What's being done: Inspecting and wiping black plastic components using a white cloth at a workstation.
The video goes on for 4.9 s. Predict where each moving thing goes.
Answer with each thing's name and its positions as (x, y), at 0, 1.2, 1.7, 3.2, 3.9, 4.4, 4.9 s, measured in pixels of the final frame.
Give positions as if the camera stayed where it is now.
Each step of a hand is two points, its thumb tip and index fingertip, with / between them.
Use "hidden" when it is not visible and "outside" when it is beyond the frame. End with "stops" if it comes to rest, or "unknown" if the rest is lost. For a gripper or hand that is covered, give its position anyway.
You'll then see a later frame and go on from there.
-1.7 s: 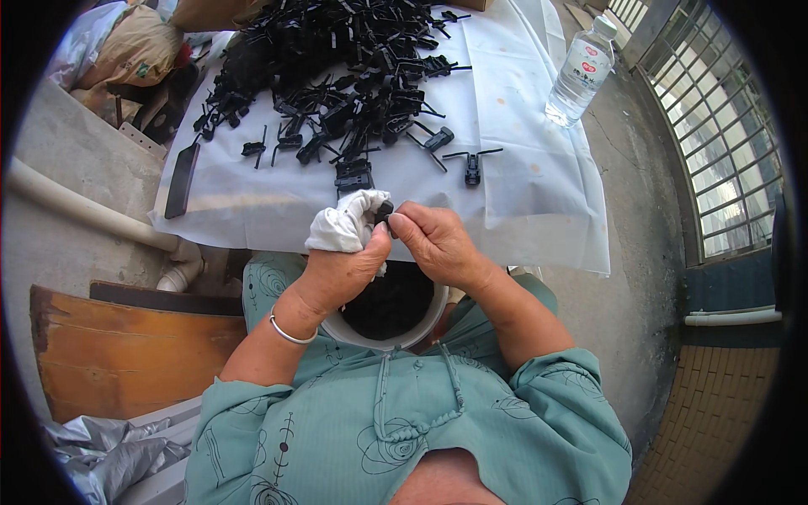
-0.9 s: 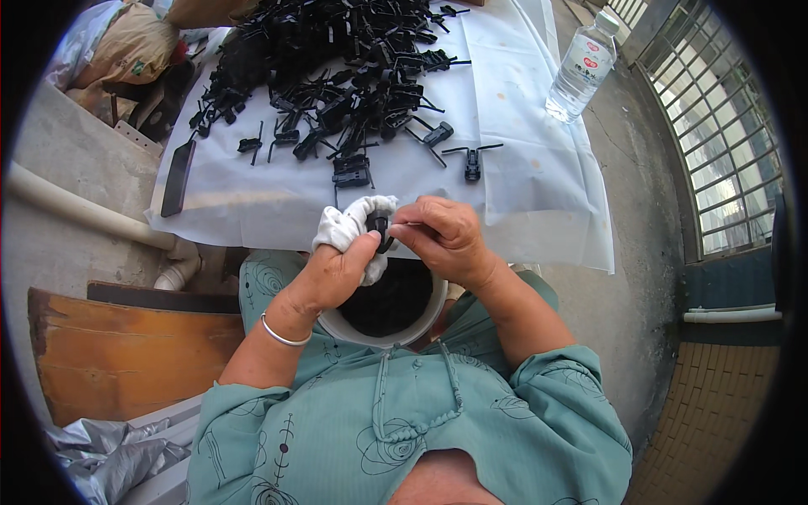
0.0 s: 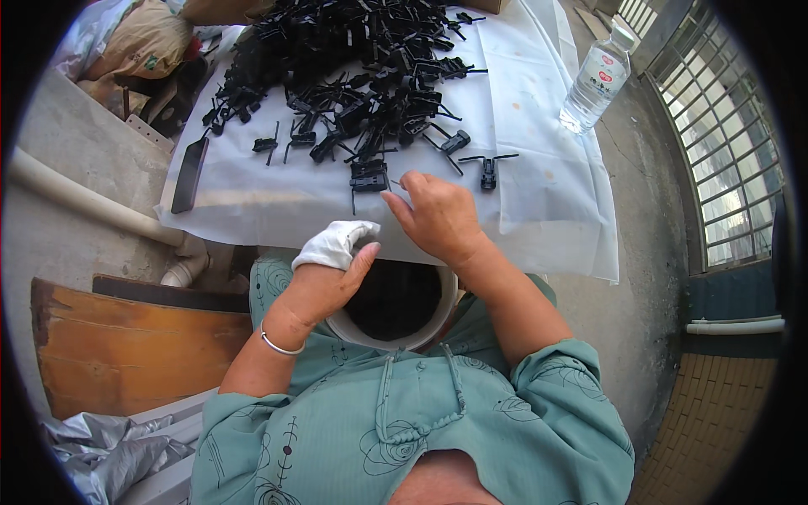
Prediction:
small metal trimming blade: (396, 183) hidden (416, 209) hidden (366, 245) (357, 286) hidden
black plastic clip: (370, 184) (389, 198) (399, 223) (372, 224) hidden hidden hidden
left hand: (376, 248)/(373, 226) (389, 211)/(378, 194) (398, 238)/(398, 209) (376, 240)/(380, 214) (379, 273)/(358, 202) (379, 302)/(374, 244) (287, 215)/(316, 188)
right hand: (389, 197)/(407, 193) (383, 245)/(395, 235) (404, 211)/(415, 213) (385, 232)/(397, 240) (355, 253)/(359, 244) (360, 279)/(360, 273) (391, 167)/(390, 146)

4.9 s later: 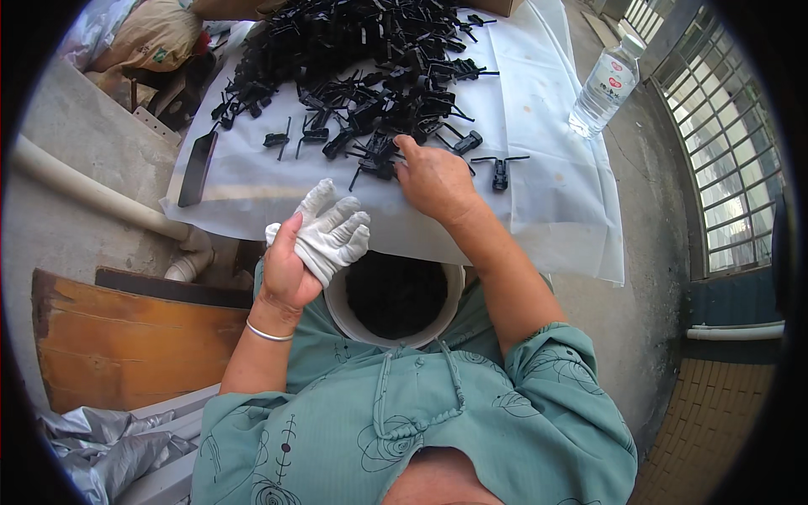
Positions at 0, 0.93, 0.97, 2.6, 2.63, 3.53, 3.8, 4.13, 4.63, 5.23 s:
small metal trimming blade: hidden hidden hidden (421, 237) (420, 235) (423, 233) (424, 233) (426, 232) (418, 201) (409, 169)
black plastic clip: (500, 175) (500, 175) (500, 175) hidden hidden (395, 228) (391, 226) (378, 225) (383, 230) (378, 246)
left hand: (300, 210)/(330, 183) (323, 210)/(361, 174) (329, 208)/(363, 174) (407, 257)/(413, 222) (404, 255)/(408, 223) (393, 240)/(395, 213) (391, 236)/(390, 204) (377, 225)/(383, 198) (387, 244)/(393, 218) (381, 245)/(380, 213)
right hand: (404, 165)/(403, 144) (380, 282)/(375, 271) (384, 279)/(381, 267) (413, 257)/(415, 249) (409, 249)/(412, 244) (402, 232)/(409, 241) (402, 232)/(408, 241) (409, 237)/(411, 228) (396, 237)/(406, 247) (401, 179)/(412, 181)

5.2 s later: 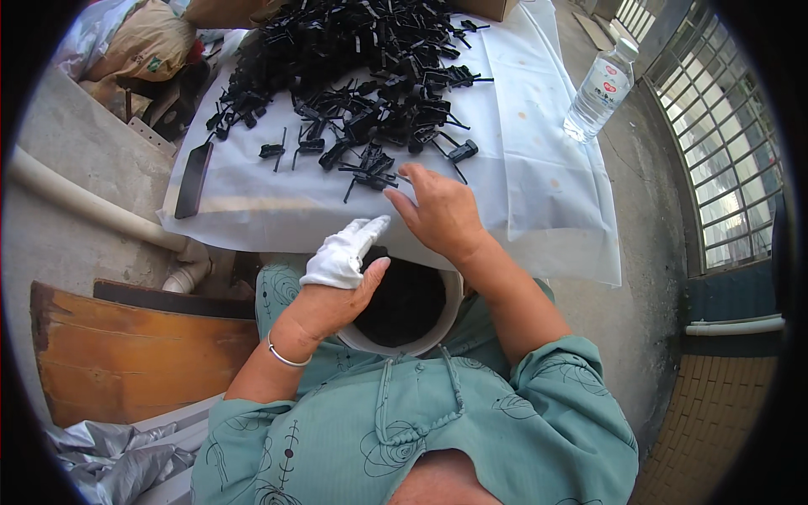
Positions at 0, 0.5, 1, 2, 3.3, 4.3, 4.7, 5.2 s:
small metal trimming blade: (404, 178) (405, 197) (406, 219) (398, 227) (386, 197) hidden hidden (405, 216)
black plastic clip: (371, 182) (371, 199) (383, 232) (356, 215) (364, 244) hidden hidden hidden
black plastic clip: hidden (372, 179) (372, 179) (372, 179) (372, 179) (391, 217) (398, 220) (377, 213)
left hand: (378, 255)/(376, 223) (365, 213)/(357, 181) (383, 237)/(391, 213) (363, 223)/(359, 195) (376, 254)/(374, 222) (385, 220)/(389, 203) (395, 235)/(395, 209) (385, 221)/(379, 192)
right hand: (397, 189)/(407, 190) (400, 238)/(394, 228) (390, 228)/(402, 227) (393, 236)/(394, 225) (374, 208)/(386, 209) (394, 247)/(395, 225) (403, 226)/(409, 235) (399, 226)/(398, 231)

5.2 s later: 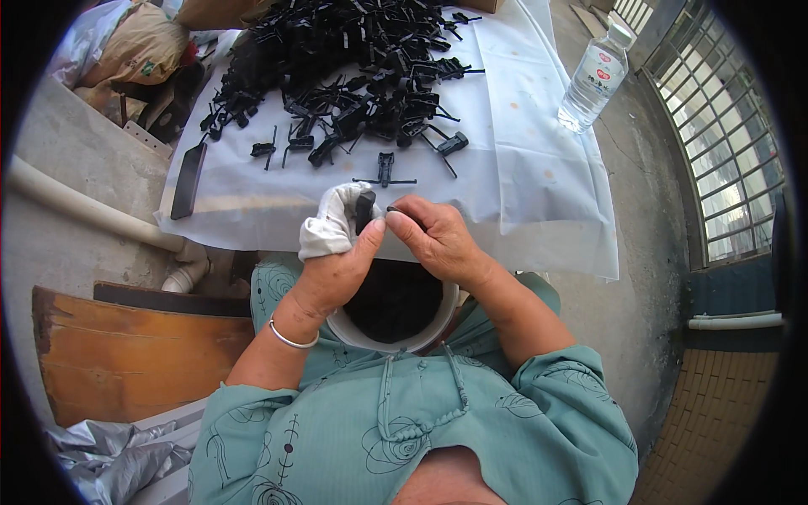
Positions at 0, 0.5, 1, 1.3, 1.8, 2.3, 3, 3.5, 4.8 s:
small metal trimming blade: (395, 211) (406, 214) (408, 207) (410, 203) (413, 196) hidden hidden (432, 185) hidden
black plastic clip: (365, 208) (373, 221) (368, 228) hidden hidden hidden hidden hidden hidden
black plastic clip: (385, 167) (385, 167) (385, 167) (393, 166) (392, 216) (384, 206) (379, 214) (383, 234) hidden
black plastic clip: (452, 144) (452, 144) (452, 144) (452, 144) (452, 144) (452, 144) (452, 144) (452, 144) (388, 208)
left hand: (374, 216)/(368, 187) (379, 230)/(385, 204) (378, 238)/(380, 211) (375, 216)/(370, 192) (386, 217)/(392, 196) (389, 217)/(382, 188) (382, 225)/(389, 202) (380, 233)/(384, 205) (392, 223)/(392, 201)
right hand: (389, 221)/(389, 226) (390, 223)/(396, 224) (381, 231)/(389, 240) (411, 194)/(417, 187) (394, 202)/(403, 205) (395, 208)/(395, 218) (391, 222)/(398, 231) (421, 192)/(433, 199) (397, 213)/(404, 225)

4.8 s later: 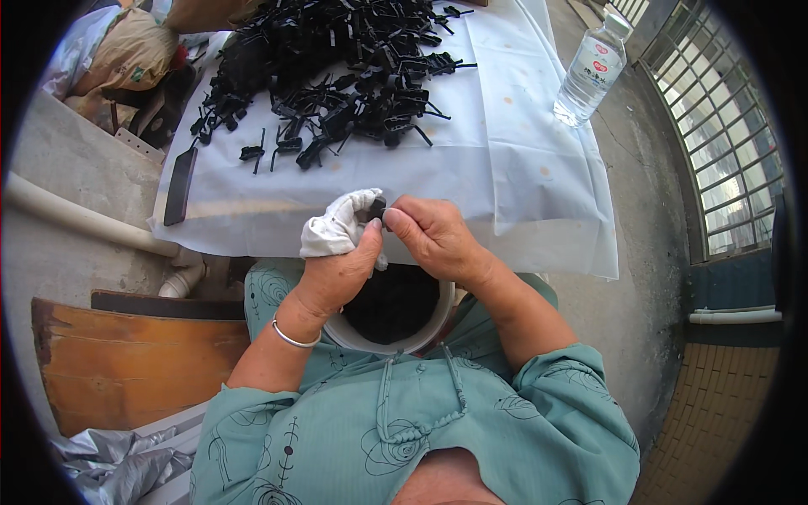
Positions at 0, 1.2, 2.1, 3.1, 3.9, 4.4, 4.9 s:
small metal trimming blade: hidden hidden (412, 185) hidden (390, 218) (401, 211) hidden
black plastic clip: (289, 145) (289, 145) (377, 191) (378, 215) (352, 208) (369, 222) (368, 223)
left hand: (381, 225)/(380, 202) (371, 228)/(376, 203) (361, 201)/(368, 191) (380, 231)/(380, 201) (362, 218)/(355, 187) (374, 235)/(387, 217) (374, 232)/(374, 204)
right hand: (385, 215)/(393, 226) (377, 226)/(386, 236) (400, 183)/(399, 185) (388, 213)/(398, 222) (385, 225)/(385, 219) (380, 222)/(390, 223) (375, 222)/(378, 241)

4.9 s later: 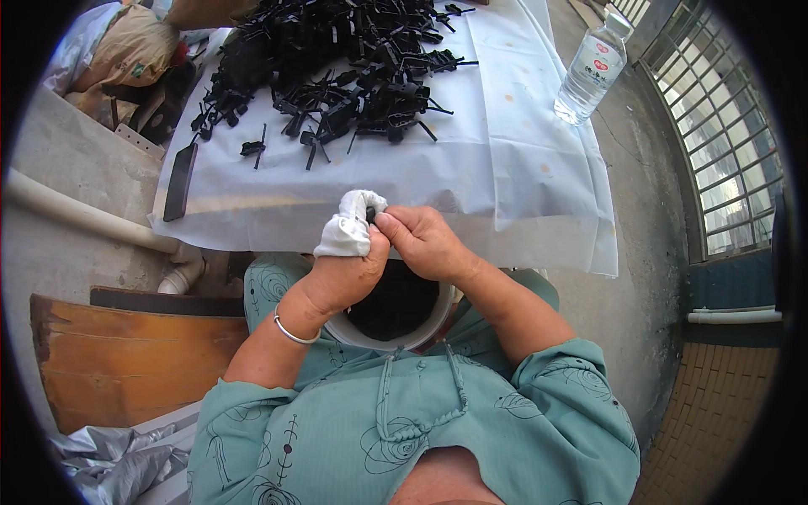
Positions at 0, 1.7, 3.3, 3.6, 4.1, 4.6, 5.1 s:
black plastic clip: hidden (359, 203) (376, 209) (352, 196) (366, 209) hidden hidden
black plastic clip: hidden (352, 137) (352, 137) (352, 137) (352, 137) (352, 137) (344, 186)
left hand: (377, 226)/(377, 198) (344, 189)/(356, 165) (380, 218)/(377, 186) (357, 199)/(361, 173) (370, 220)/(377, 193) (354, 221)/(361, 204) (334, 180)/(347, 171)
right hand: (378, 216)/(381, 235) (397, 210)/(389, 207) (386, 205)/(381, 223) (393, 223)/(393, 213) (377, 216)/(387, 224) (381, 158)/(389, 152) (371, 213)/(376, 198)

